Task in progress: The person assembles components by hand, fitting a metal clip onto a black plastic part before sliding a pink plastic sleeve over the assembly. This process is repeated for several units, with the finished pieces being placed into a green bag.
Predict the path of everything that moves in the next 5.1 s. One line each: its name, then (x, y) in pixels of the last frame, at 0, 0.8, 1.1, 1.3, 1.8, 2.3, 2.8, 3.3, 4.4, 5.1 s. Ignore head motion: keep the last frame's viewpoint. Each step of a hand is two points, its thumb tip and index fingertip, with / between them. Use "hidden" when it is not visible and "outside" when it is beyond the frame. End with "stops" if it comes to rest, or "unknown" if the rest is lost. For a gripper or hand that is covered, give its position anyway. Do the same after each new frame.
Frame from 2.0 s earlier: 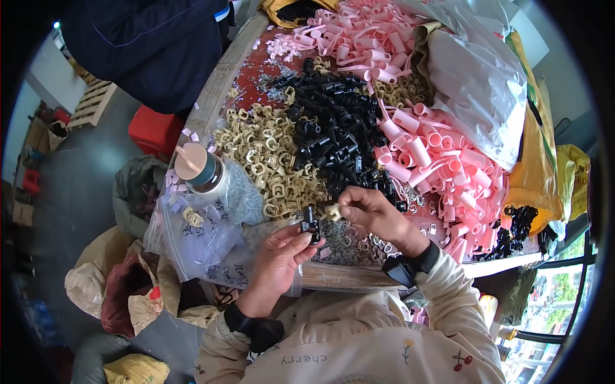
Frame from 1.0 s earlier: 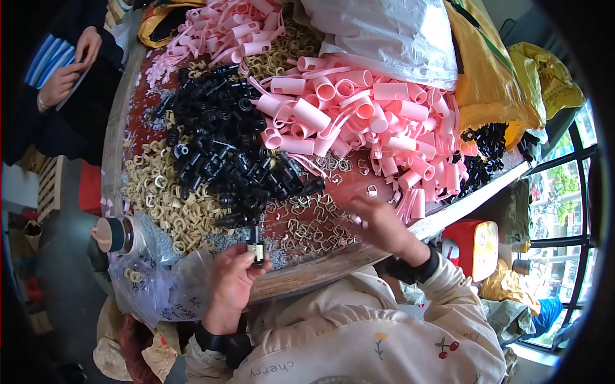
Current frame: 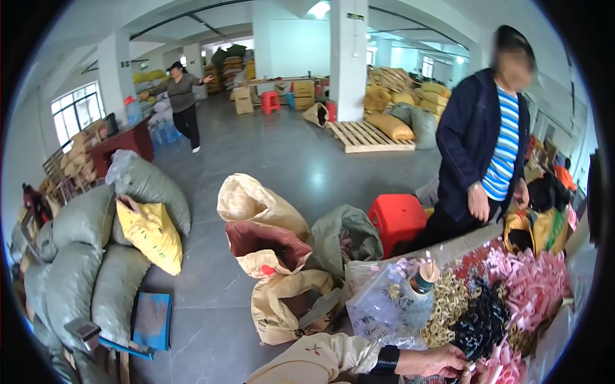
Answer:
beige plastic clip: (470, 367) hidden hidden hidden (453, 361) (444, 379) outside hidden hidden hidden
left hand: (467, 364)/(467, 365) (461, 362)/(449, 372) (460, 363)/(450, 370) (458, 364)/(449, 370) (455, 359)/(456, 359) (444, 380)/(448, 377) outside/(442, 381) outside/(460, 374) outside/(463, 379) (461, 381)/(469, 377)
right hand: (464, 376)/(485, 366) (488, 364)/(498, 357) (502, 344)/(509, 337) (506, 328)/(514, 319) outside outside outside outside unknown

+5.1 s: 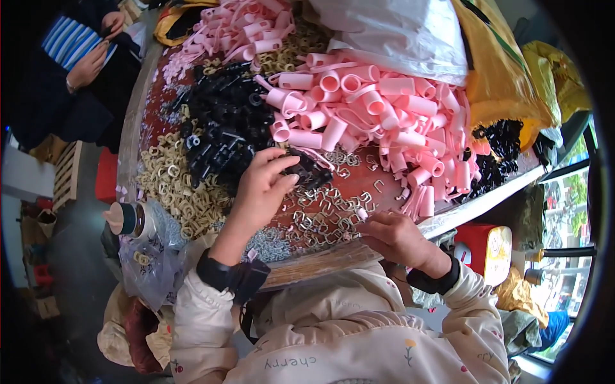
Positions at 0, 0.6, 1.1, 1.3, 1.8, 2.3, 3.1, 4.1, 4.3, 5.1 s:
black plastic part: (290, 170) (270, 217) (303, 205) (303, 207) (300, 219) (313, 229) (299, 222) (309, 222) (306, 218) (320, 231)
left hand: (293, 179)/(294, 162) (279, 230)/(277, 209) (314, 217)/(309, 200) (316, 216)/(311, 201) (317, 230)/(320, 212) (330, 238)/(327, 223) (315, 220)/(311, 221) (320, 225)/(318, 223) (321, 220)/(321, 221) (333, 233)/(327, 225)
right hand: (368, 240)/(365, 228) (349, 223)/(346, 221) (341, 213)/(342, 214) (339, 214)/(341, 213) (337, 229)/(338, 230) (334, 229)/(333, 232) (325, 219)/(321, 222) (327, 225)/(329, 230) (325, 226)/(329, 224) (338, 219)/(338, 236)

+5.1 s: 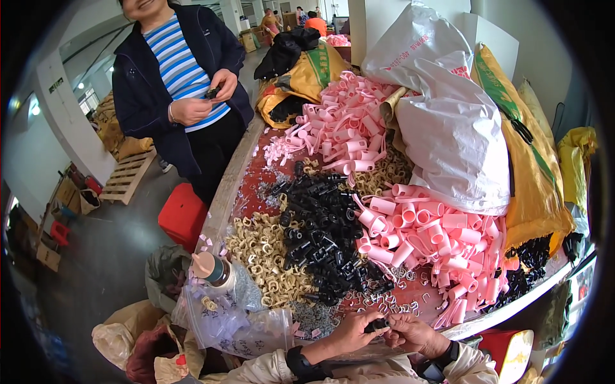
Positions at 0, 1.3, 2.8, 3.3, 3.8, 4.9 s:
black plastic part: (377, 324) (378, 320) (371, 329) (369, 325) (373, 325) (305, 325)
left hand: (387, 328)/(383, 321) (386, 321)/(385, 312) (383, 330)/(382, 324) (381, 326)/(379, 322) (363, 323)/(374, 318) (297, 329)/(307, 324)
right hand: (392, 318)/(388, 330) (391, 318)/(388, 325) (391, 323)/(384, 331) (389, 324)/(387, 329) (384, 335)/(386, 330) (327, 317)/(328, 312)

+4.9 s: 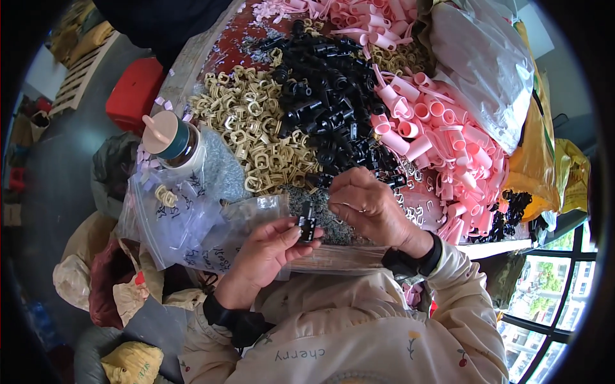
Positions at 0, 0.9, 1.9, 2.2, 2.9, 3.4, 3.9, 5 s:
black plastic part: (307, 224) (368, 211) (377, 229) (378, 233) (379, 221) (347, 218) (278, 211) (307, 200)
left hand: (297, 229)/(308, 222) (357, 215)/(366, 210) (368, 232)/(375, 225) (372, 239)/(377, 234) (376, 234)/(377, 229) (338, 226)/(345, 219) (269, 219)/(279, 212) (299, 208)/(307, 203)
right hand: (340, 212)/(342, 205) (403, 202)/(400, 209) (389, 240)/(393, 239) (389, 246)/(394, 244) (385, 241)/(390, 237) (392, 205)/(396, 192) (332, 205)/(322, 195) (346, 178)/(340, 169)

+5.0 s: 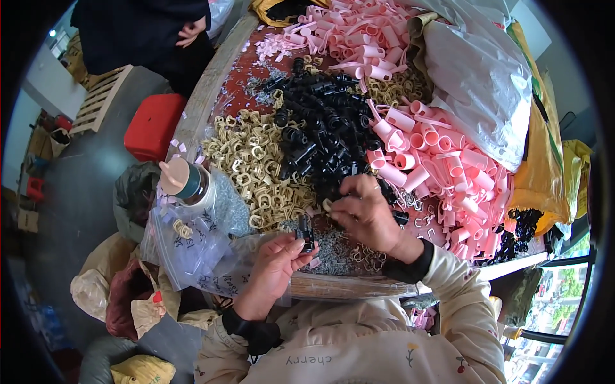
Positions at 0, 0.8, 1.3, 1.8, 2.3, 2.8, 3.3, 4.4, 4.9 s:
black plastic part: (305, 235) (349, 239) (371, 238) (382, 238) (349, 218) (358, 238) (381, 234) (412, 250) (386, 219)
beige plastic clip: (328, 204) (359, 233) (381, 254) (382, 251) (346, 228) (356, 249) (380, 244) (405, 258) (380, 225)
left hand: (297, 243)/(305, 237) (339, 246)/(348, 236) (363, 248)/(370, 235) (378, 246)/(382, 240) (346, 228)/(349, 222) (354, 249)/(358, 242) (378, 241)/(381, 236) (406, 256)/(410, 253) (384, 222)/(385, 219)
right hand: (340, 215)/(334, 207) (362, 262)/(364, 250) (393, 250)/(393, 251) (395, 243)/(396, 242) (409, 259)/(414, 251) (409, 254)/(415, 246) (442, 249)/(446, 240) (425, 262)/(435, 253) (462, 260)/(473, 246)

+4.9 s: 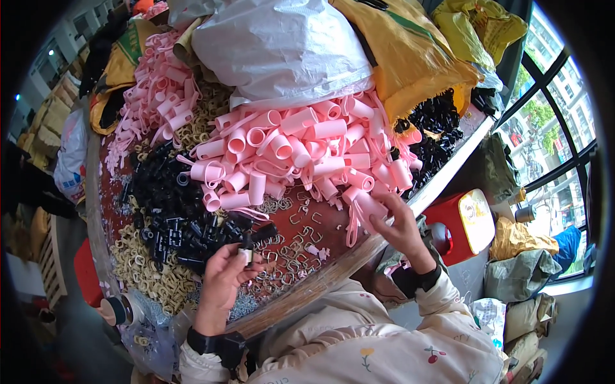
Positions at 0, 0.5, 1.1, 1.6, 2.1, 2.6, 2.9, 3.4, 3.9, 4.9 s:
black plastic part: (246, 248) (236, 274) (254, 240) (238, 251) (246, 288) hidden hidden hidden hidden hidden
beige plastic clip: (245, 256) (231, 281) (248, 245) (239, 252) (250, 290) hidden hidden hidden hidden hidden
pink plastic sleeve with strap: (370, 205) (310, 228) (279, 272) (273, 258) (273, 285) (272, 285) (291, 308) (421, 241) hidden hidden
black plastic part: hidden hidden hidden hidden hidden hidden hidden hidden (199, 252) (230, 294)
left hand: (243, 254)/(249, 247) (228, 276)/(237, 263) (246, 248)/(254, 236) (237, 253)/(243, 241) (245, 292)/(250, 277) (256, 292)/(253, 269) (274, 302)/(262, 263) (228, 276)/(209, 248) (197, 260)/(194, 245) (227, 308)/(229, 281)
right hand: (371, 218)/(374, 195) (323, 194)/(308, 203) (286, 225)/(266, 239) (276, 233)/(257, 244) (284, 289)/(259, 265) (280, 302)/(256, 273) (295, 329)/(252, 293) (419, 237)/(416, 216) (419, 225)/(421, 216) (251, 275)/(244, 268)

